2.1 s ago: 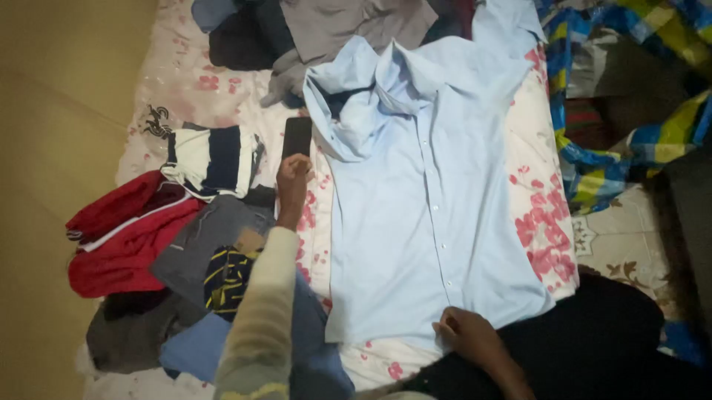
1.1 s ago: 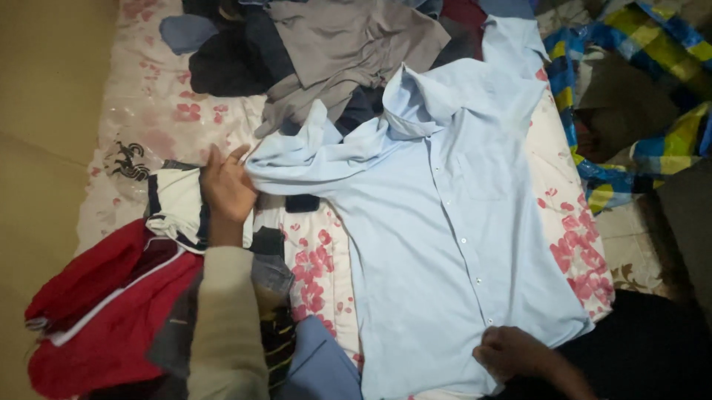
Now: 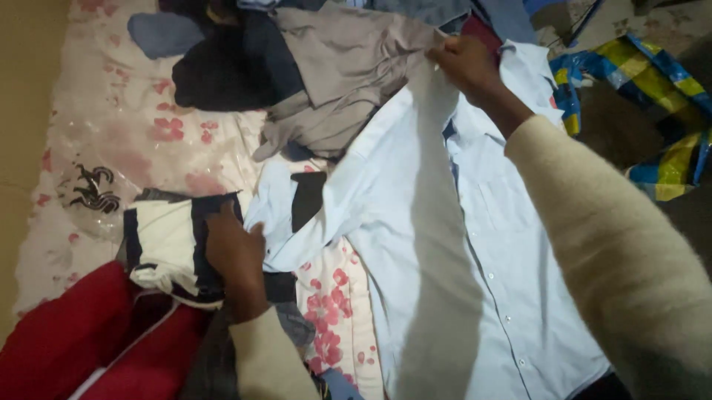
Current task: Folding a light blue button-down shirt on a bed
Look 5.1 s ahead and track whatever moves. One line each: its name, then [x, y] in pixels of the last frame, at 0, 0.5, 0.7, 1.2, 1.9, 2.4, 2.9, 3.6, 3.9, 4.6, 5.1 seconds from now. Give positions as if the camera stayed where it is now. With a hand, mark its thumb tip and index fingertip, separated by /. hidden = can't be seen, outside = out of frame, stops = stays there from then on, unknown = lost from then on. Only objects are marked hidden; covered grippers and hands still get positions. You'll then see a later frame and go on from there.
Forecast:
light blue button-down shirt: [467, 233] [461, 230] [450, 222] [471, 246] [477, 238] [495, 264] [458, 269] [477, 272] [469, 256] [466, 253] [460, 258]
left hand: [261, 226]/[231, 207] [190, 230]/[158, 235] [156, 234]/[154, 216] [177, 224]/[162, 218] [169, 219]/[166, 203] [171, 225]/[171, 195] [176, 238]/[163, 237] [428, 144]/[411, 143] [413, 93]/[384, 115] [368, 96]/[367, 123] [383, 135]/[376, 118]
right hand: [429, 53]/[430, 61] [414, 75]/[427, 78] [412, 109]/[425, 87] [367, 185]/[367, 154] [381, 290]/[384, 258] [399, 387]/[387, 350] [543, 351]/[556, 325] [572, 354]/[574, 334] [561, 334]/[558, 318] [558, 317]/[551, 308] [556, 321]/[547, 316]

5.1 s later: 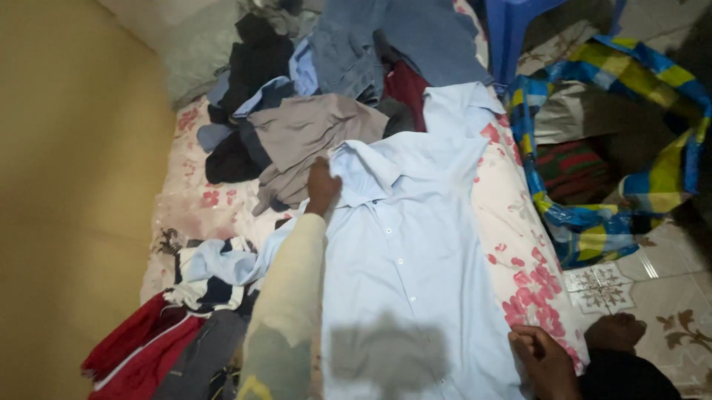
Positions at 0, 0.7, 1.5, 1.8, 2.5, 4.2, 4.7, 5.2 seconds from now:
light blue button-down shirt: [405, 272] [411, 273] [413, 270] [422, 272] [408, 257] [362, 263] [369, 283] [357, 286]
left hand: [337, 174]/[329, 163] [362, 204]/[371, 183] [396, 166]/[363, 148] [385, 150]/[375, 133] [417, 122]/[407, 125] [347, 271]/[344, 256] [350, 271]/[345, 259] [335, 199]/[313, 182]
right hand: [513, 337]/[513, 331] [515, 343]/[514, 335] [507, 336]/[506, 329] [503, 338]/[504, 329] [453, 386]/[457, 356] [475, 149]/[463, 126] [482, 218]/[486, 193] [449, 200]/[451, 189]

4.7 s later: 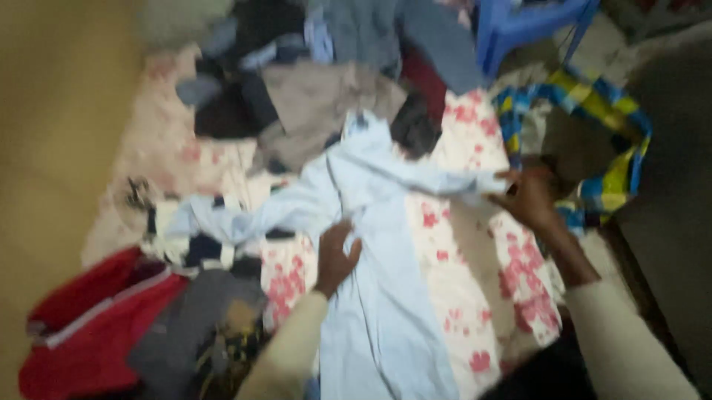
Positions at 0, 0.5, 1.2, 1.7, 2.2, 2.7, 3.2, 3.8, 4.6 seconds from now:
left hand: [358, 237]/[354, 225] [347, 166]/[326, 146] [353, 139]/[350, 140] [354, 159]/[367, 161] [357, 152]/[369, 157] [335, 141]/[335, 154] [380, 168]/[369, 172] [403, 342]/[394, 312] [380, 311]/[375, 322]
right hand: [490, 194]/[494, 173] [505, 154]/[510, 144] [523, 164]/[530, 163] [521, 160]/[525, 152] [387, 324]/[380, 322] [407, 341]/[399, 324] [420, 312]/[436, 294] [433, 324]/[423, 313] [430, 338]/[417, 331]

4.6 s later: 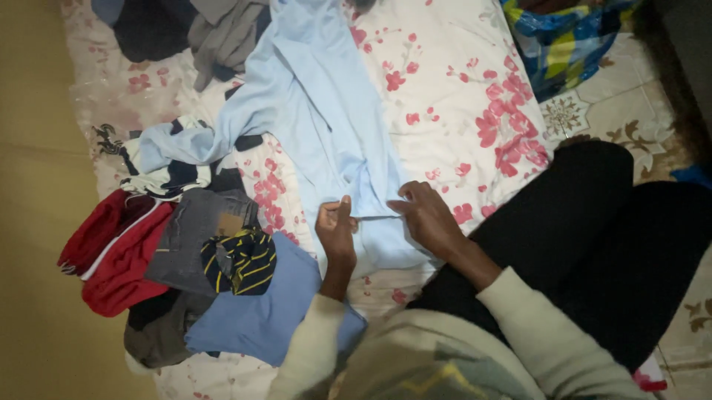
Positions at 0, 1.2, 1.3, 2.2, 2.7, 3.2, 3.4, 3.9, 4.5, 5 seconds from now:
left hand: [348, 198]/[345, 208] [388, 220]/[383, 222] [387, 218]/[382, 221] [388, 221]/[390, 214] [395, 219]/[391, 218] [397, 220]/[390, 228] [404, 220]/[399, 220] [403, 219]/[405, 214] [393, 219]/[393, 214] [393, 218]/[392, 220]
right hand: [403, 211]/[390, 207] [391, 218]/[397, 220] [389, 220]/[400, 223] [394, 221]/[396, 218] [395, 218]/[397, 216] [399, 218]/[406, 215] [404, 215]/[409, 210] [408, 216]/[408, 211] [401, 219]/[402, 200] [397, 223]/[397, 203]

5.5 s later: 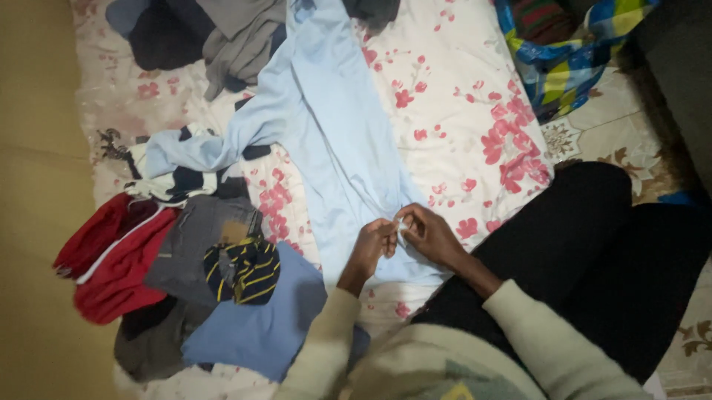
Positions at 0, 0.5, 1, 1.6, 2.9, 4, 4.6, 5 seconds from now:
light blue button-down shirt: [339, 133] [341, 150] [342, 153] [344, 146] [346, 149] [336, 141] [339, 140] [356, 136]
left hand: [397, 225]/[398, 231] [339, 177]/[330, 179] [359, 189]/[350, 191] [337, 137]/[313, 117] [313, 37]/[264, 32] [240, 77]/[223, 90] [246, 56]/[237, 67] [295, 6]/[286, 18]
right hand: [403, 234]/[400, 216] [403, 223]/[408, 196] [397, 253]/[390, 230] [393, 246]/[386, 217] [395, 256]/[385, 227] [371, 285]/[372, 246] [392, 254]/[391, 246] [450, 228]/[452, 217]

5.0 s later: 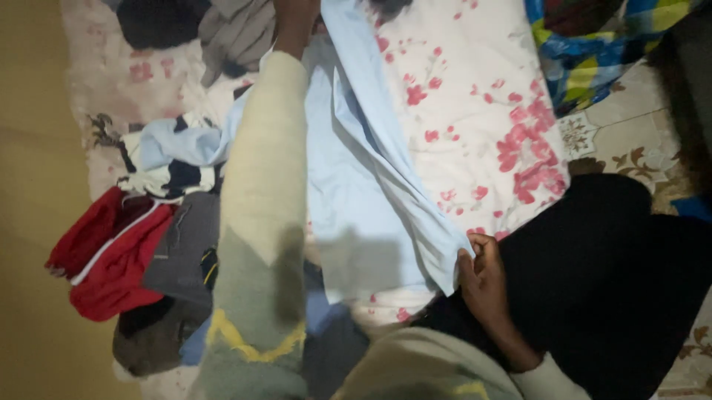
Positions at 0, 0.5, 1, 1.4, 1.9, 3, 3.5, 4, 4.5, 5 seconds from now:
light blue button-down shirt: [367, 150] [421, 155] [414, 158] [401, 170] [390, 171] [396, 172] [405, 169] [409, 167] [406, 165] [402, 170]
left hand: outside/[293, 12] outside [374, 25]/outside [298, 111]/[271, 89] [237, 129]/[228, 130] [401, 38]/[419, 36] [376, 24]/[377, 21] [366, 23]/[366, 15] [428, 33]/[393, 46] [389, 30]/[379, 39]
right hand: [464, 251]/[467, 239] [522, 242]/[520, 228] [529, 224]/[528, 209] [507, 231]/[519, 221] [509, 233]/[520, 222] [509, 225]/[521, 224] [491, 236]/[501, 232] [487, 246]/[498, 241] stops

